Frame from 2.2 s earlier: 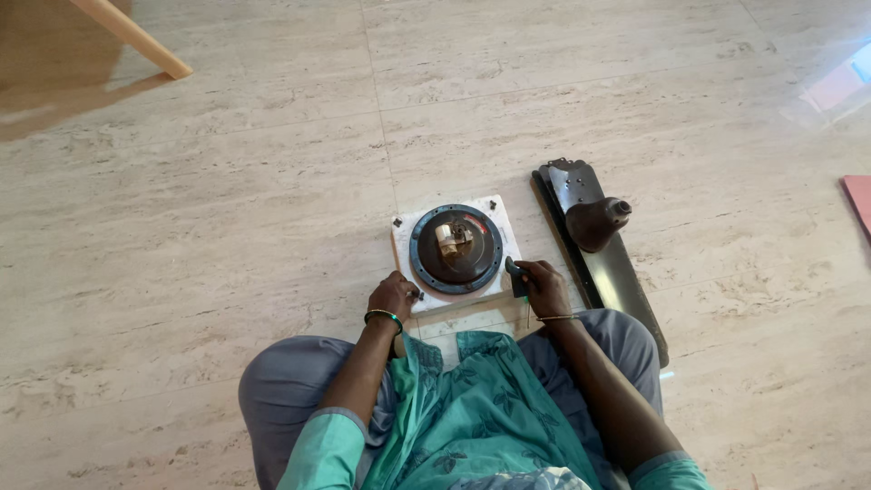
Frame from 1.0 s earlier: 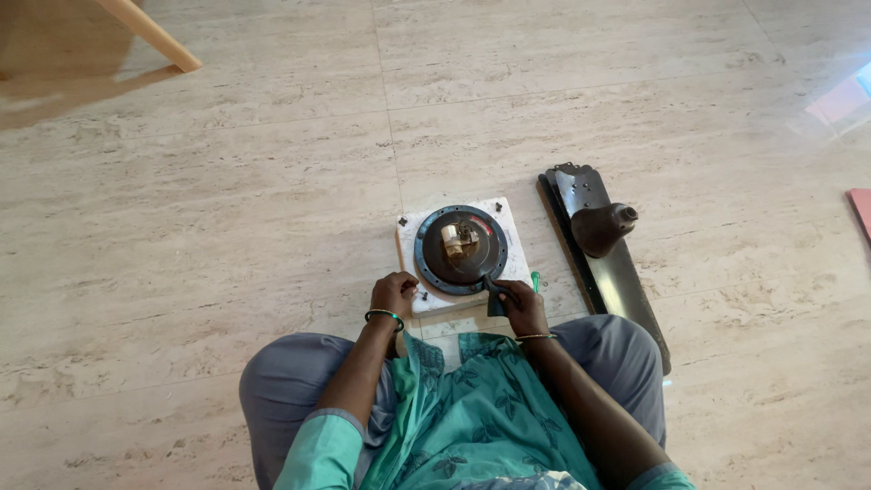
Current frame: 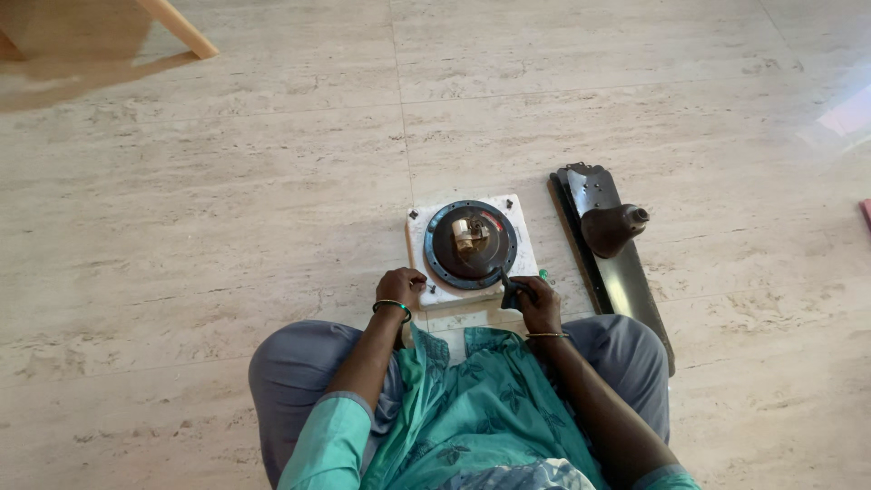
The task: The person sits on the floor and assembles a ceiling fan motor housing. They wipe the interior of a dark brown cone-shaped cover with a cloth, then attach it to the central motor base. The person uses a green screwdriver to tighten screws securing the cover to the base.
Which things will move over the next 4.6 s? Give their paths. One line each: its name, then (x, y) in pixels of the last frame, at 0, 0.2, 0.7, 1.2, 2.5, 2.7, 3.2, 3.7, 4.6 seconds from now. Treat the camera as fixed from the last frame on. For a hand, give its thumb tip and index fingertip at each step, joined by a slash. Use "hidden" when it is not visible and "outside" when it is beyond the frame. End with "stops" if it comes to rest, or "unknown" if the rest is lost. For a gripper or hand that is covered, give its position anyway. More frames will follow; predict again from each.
dark brown cone-shaped cover: (612, 229) (612, 229) (612, 229) (614, 219) (528, 243) (520, 252) (489, 247) (501, 256) (503, 267)
dark cloth: (509, 293) (509, 291) (509, 289) (645, 212) (611, 225) (604, 227) (558, 261) (472, 286) (481, 299)
left hand: (424, 286)/(424, 280) (425, 285)/(425, 280) (427, 284)/(426, 281) (421, 271)/(415, 270) (524, 243)/(527, 212) (534, 262)/(505, 209) (449, 214)/(478, 214) (465, 224)/(480, 221) (479, 238)/(487, 225)
right hand: (522, 294)/(515, 280) (521, 291)/(514, 277) (519, 288)/(512, 273) (653, 224)/(654, 206) (551, 215)/(551, 216) (635, 206)/(606, 204) (592, 261)/(570, 246) (477, 313)/(467, 259) (464, 314)/(466, 276)

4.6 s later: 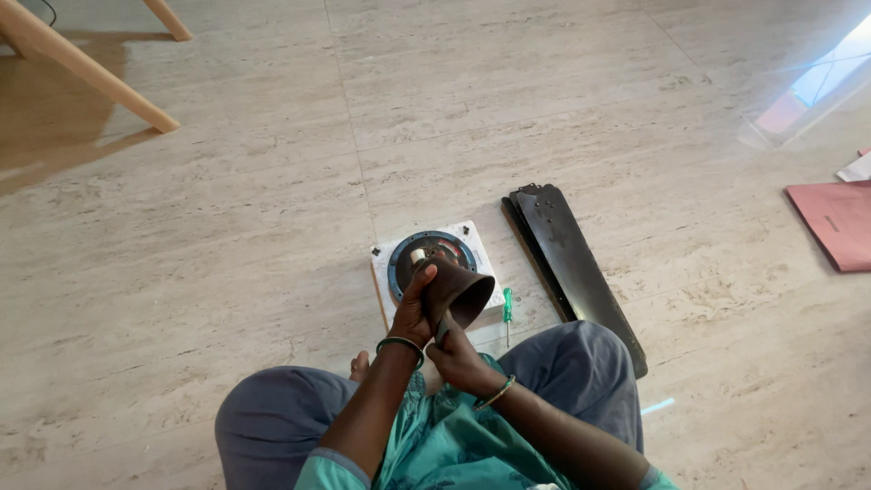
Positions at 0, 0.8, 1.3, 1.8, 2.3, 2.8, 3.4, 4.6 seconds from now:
dark brown cone-shaped cover: (456, 293) (446, 303) (430, 307) (390, 292) (407, 304) (423, 308) (442, 334) (451, 327)
dark cloth: (444, 328) (442, 334) (425, 337) (506, 280) (414, 325) (423, 330) (453, 315) (470, 318)
left hand: (431, 268)/(439, 256) (423, 281)/(434, 271) (406, 287)/(412, 279) (355, 275)/(373, 270) (404, 298)/(389, 275) (417, 303)/(407, 276) (442, 322)/(438, 293) (449, 313)/(434, 285)
right hand: (429, 345)/(426, 307) (425, 351)/(422, 320) (422, 361)/(405, 327) (509, 291)/(511, 275) (399, 364)/(417, 297) (409, 363)/(428, 299) (454, 305)/(451, 299) (466, 308)/(457, 310)

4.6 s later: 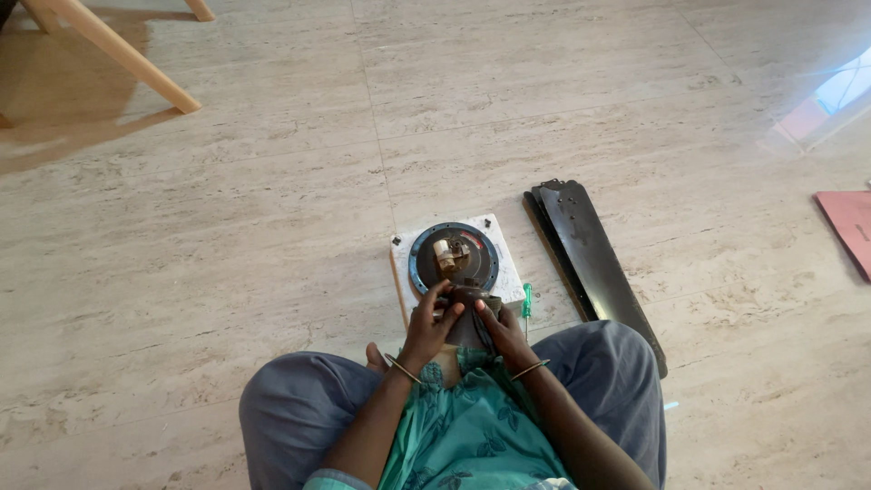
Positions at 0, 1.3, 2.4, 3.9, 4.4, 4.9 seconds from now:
dark brown cone-shaped cover: (465, 321) (470, 333) (479, 293) (467, 296) (464, 298) (457, 301)
dark cloth: (483, 313) (489, 334) (545, 306) (537, 321) (495, 312) (490, 312)
left hand: (464, 307)/(448, 278) (466, 360)/(476, 304) (473, 321)/(472, 269) (467, 321)/(462, 271) (443, 318)/(460, 271) (434, 322)/(454, 276)
right hand: (480, 303)/(470, 304) (497, 329)/(496, 318) (561, 297)/(558, 288) (580, 303)/(523, 301) (491, 318)/(498, 302) (488, 318)/(487, 306)

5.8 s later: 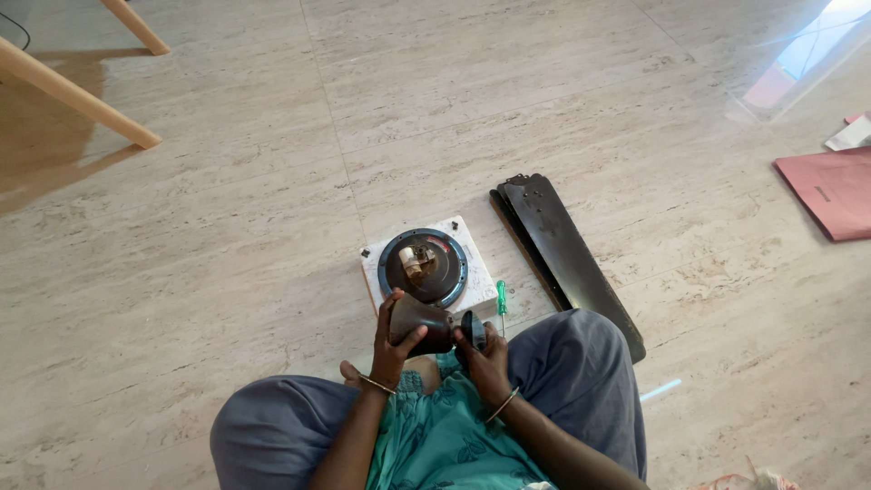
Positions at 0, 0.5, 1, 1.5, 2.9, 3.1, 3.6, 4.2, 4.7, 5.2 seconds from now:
dark brown cone-shaped cover: (419, 325) (420, 343) (417, 326) (412, 338) (397, 323) (398, 329) (382, 316) (403, 319) (419, 324) (427, 336)
dark cloth: (472, 331) (467, 353) (459, 353) (455, 357) (444, 340) (441, 349) (494, 324) (464, 336) (476, 327) (467, 339)
left hand: (424, 329)/(400, 291) (410, 331)/(403, 302) (420, 334)/(398, 300) (408, 332)/(395, 299) (378, 313)/(380, 284) (387, 320)/(388, 287) (369, 317)/(356, 282) (413, 338)/(379, 307) (412, 352)/(376, 308) (453, 363)/(423, 308)
right hand: (455, 332)/(464, 339) (470, 361)/(458, 349) (470, 331)/(452, 341) (472, 361)/(456, 351) (458, 343)/(434, 324) (453, 352)/(437, 337) (493, 317)/(486, 308) (456, 319)/(451, 319) (461, 311)/(463, 315) (454, 342)/(453, 325)

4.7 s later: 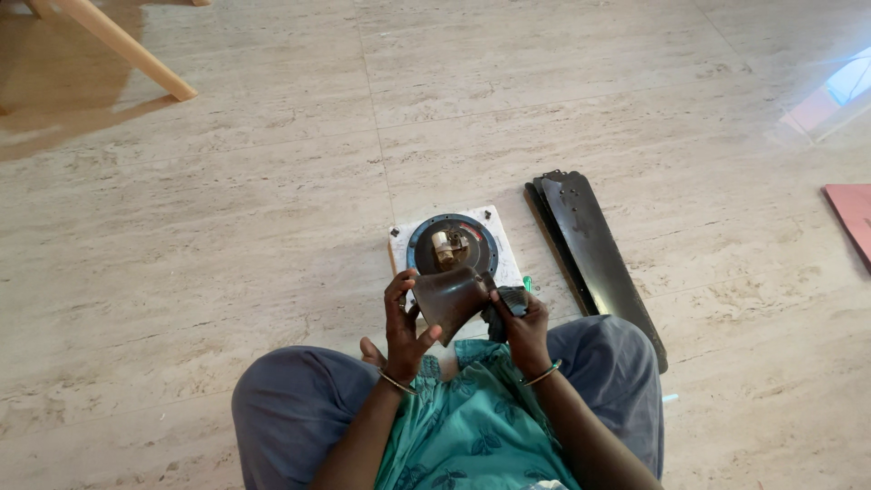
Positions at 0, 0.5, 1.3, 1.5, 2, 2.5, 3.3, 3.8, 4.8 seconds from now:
dark brown cone-shaped cover: (450, 301) (457, 313) (444, 291) (442, 290) (432, 293) (426, 293) (432, 294) (442, 300) (448, 281)
dark cloth: (505, 310) (498, 320) (500, 315) (498, 322) (528, 293) (522, 273) (478, 313) (491, 318) (506, 332)
left hand: (443, 327)/(411, 279) (481, 342)/(455, 285) (463, 318)/(446, 281) (460, 319)/(443, 280) (454, 318)/(424, 273) (447, 314)/(415, 274) (439, 316)/(440, 279) (454, 322)/(446, 282) (458, 306)/(459, 273)
right hand: (492, 292)/(493, 297) (484, 322)/(486, 305) (480, 316)/(483, 303) (481, 317)/(478, 306) (513, 292)/(516, 282) (516, 275)/(514, 268) (499, 289)/(474, 291) (476, 319)/(472, 306) (508, 299)/(493, 300)

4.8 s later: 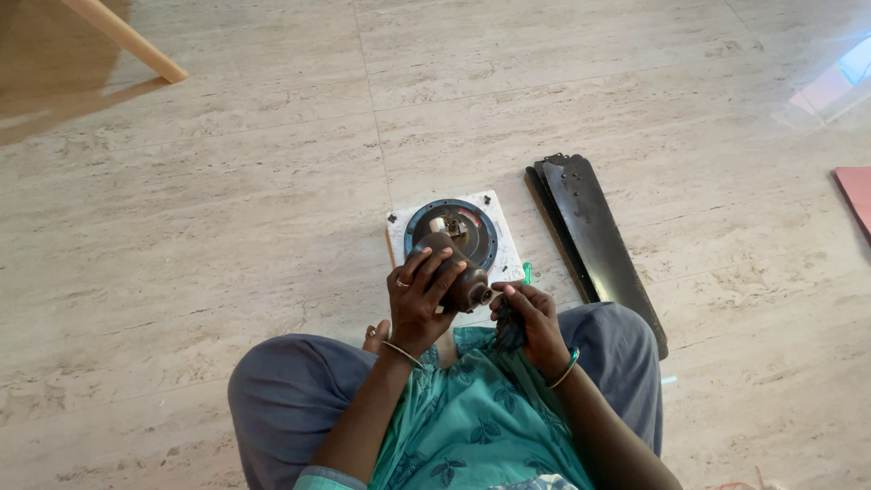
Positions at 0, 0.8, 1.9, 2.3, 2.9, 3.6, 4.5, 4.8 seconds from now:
dark brown cone-shaped cover: (450, 272) (463, 261) (441, 234) (434, 238) (440, 248) (448, 258) (451, 269) (456, 270)
dark cloth: (509, 324) hidden (527, 336) (531, 324) (537, 310) (492, 302) (514, 327) (515, 336)
left hand: (460, 297)/(462, 264) (426, 279)/(476, 264) (411, 261)/(460, 235) (399, 264)/(463, 241) (438, 287)/(458, 258) (451, 290)/(464, 288) (463, 314)/(464, 270) (473, 311)/(475, 284)
right hand: (512, 291)/(496, 292) (479, 326)/(478, 309) (499, 321)/(496, 305) (459, 319)/(461, 307) (554, 294)/(536, 278) (512, 294)/(490, 291) (519, 289)/(505, 293) (529, 293)/(509, 294)

